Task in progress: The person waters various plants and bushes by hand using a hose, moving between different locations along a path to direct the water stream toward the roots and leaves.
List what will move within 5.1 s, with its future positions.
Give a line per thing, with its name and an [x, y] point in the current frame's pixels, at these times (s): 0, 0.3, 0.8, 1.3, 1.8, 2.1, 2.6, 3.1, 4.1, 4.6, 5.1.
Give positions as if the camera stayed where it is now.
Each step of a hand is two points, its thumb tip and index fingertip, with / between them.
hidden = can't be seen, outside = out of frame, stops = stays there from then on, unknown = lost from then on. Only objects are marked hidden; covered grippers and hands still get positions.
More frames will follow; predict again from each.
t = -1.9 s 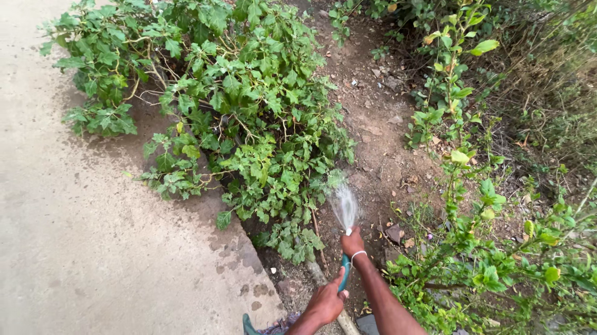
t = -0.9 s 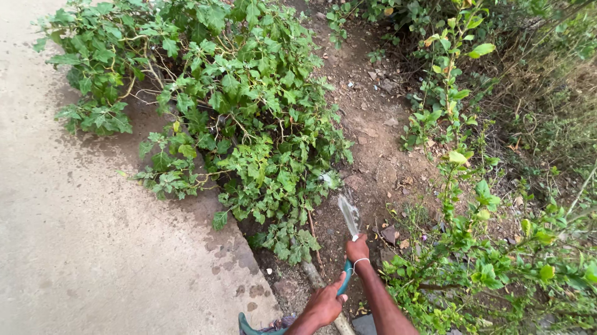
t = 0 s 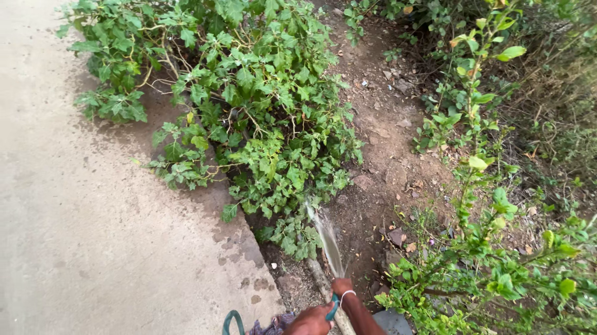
teal garden hose: [335, 304] [330, 333] outside outside [286, 285] [286, 284] [304, 272] [314, 268] [314, 255] [323, 244] [324, 241]
left hand: [330, 323]/[331, 300] outside/[327, 321] outside/[316, 332] outside/[314, 327] [294, 315]/[281, 289] [297, 313]/[281, 286] [314, 306]/[298, 274] [322, 301]/[308, 271] [320, 287]/[307, 259] [331, 275]/[319, 246] [333, 271]/[317, 240]
right hand: [331, 279]/[327, 284] [321, 314]/[320, 321] [308, 312]/[306, 315] [303, 312]/[301, 319] [274, 244]/[278, 230] [266, 251]/[272, 237] [290, 214]/[295, 196] [302, 215]/[308, 199] [302, 198]/[309, 180] [312, 186]/[319, 167] [311, 180]/[316, 158]

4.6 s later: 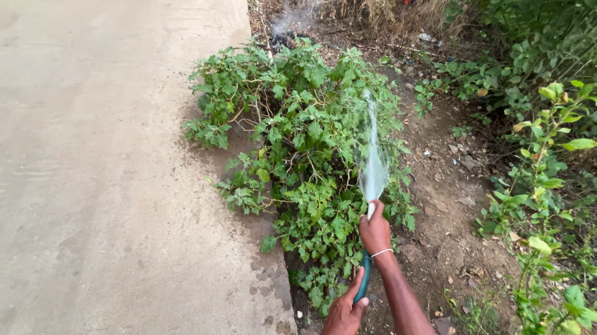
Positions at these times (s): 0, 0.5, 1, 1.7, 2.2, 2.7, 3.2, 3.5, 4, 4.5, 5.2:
teal garden hose: [366, 268] [367, 261] [361, 260] [364, 248] [363, 248] [357, 244] [357, 249] [353, 251] [356, 249] [362, 245] [365, 239]
left hand: [368, 298]/[361, 264] [371, 290]/[361, 256] [365, 285]/[357, 253] [368, 275]/[359, 243] [365, 275]/[360, 245] [358, 271]/[351, 240] [360, 278]/[350, 248] [354, 278]/[348, 248] [358, 278]/[350, 246] [365, 271]/[357, 239] [367, 266]/[357, 235]
right hand: [366, 216]/[376, 203] [366, 206]/[374, 190] [357, 213]/[364, 198] [362, 196]/[371, 180] [363, 204]/[372, 189] [359, 190]/[370, 174] [353, 205]/[361, 190] [356, 197]/[367, 181] [354, 198]/[364, 183] [361, 191]/[370, 176] [366, 188]/[374, 172]

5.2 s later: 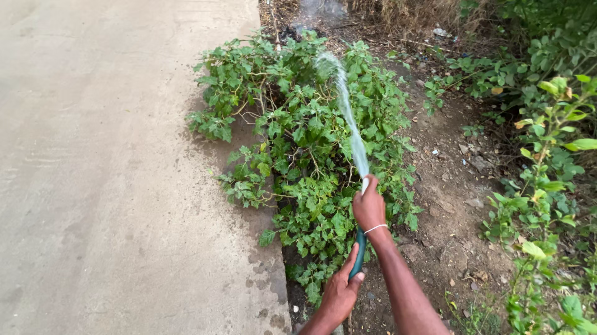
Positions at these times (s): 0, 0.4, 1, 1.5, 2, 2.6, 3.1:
teal garden hose: [361, 247] [357, 257] [365, 235] [363, 236] [362, 247] [363, 246] [367, 242]
left hand: [362, 275]/[352, 243] [360, 284]/[351, 253] [367, 264]/[358, 231] [368, 266]/[357, 230] [364, 278]/[354, 248] [368, 273]/[355, 243] [369, 270]/[360, 237]
right hand: [362, 194]/[370, 177] [356, 211]/[364, 195] [368, 176]/[379, 159] [364, 186]/[372, 168] [357, 204]/[363, 189] [357, 202]/[362, 187] [371, 185]/[378, 170]

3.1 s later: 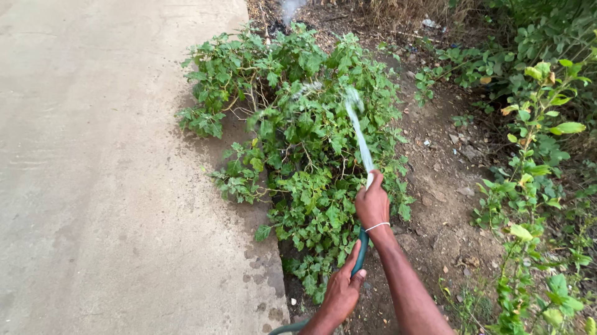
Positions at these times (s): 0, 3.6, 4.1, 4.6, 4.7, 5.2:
teal garden hose: [363, 245] outside outside outside outside outside
right hand: [367, 188]/[374, 172] outside outside outside outside outside

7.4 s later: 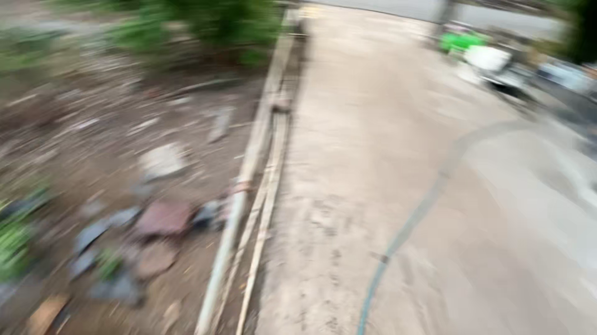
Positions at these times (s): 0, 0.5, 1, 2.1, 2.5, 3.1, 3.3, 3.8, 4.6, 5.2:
teal garden hose: [396, 242] [325, 266] [255, 289] [243, 206] [244, 217] [250, 169] [248, 172] [247, 173] [255, 183] [262, 206]

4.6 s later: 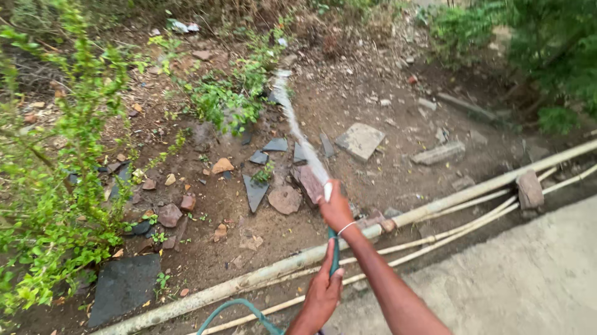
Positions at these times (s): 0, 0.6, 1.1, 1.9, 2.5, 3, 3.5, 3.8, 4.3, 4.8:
teal garden hose: [333, 247] [325, 268] [334, 278] [551, 270] outside outside outside outside outside outside
left hand: [341, 271]/[329, 239] [330, 292]/[320, 262] [338, 298]/[329, 266] [474, 301]/[473, 271] [562, 267]/[549, 261] outside outside outside outside outside
right hand: [320, 198]/[331, 183] [315, 221]/[326, 207] [324, 222]/[337, 204] outside outside outside outside outside outside outside

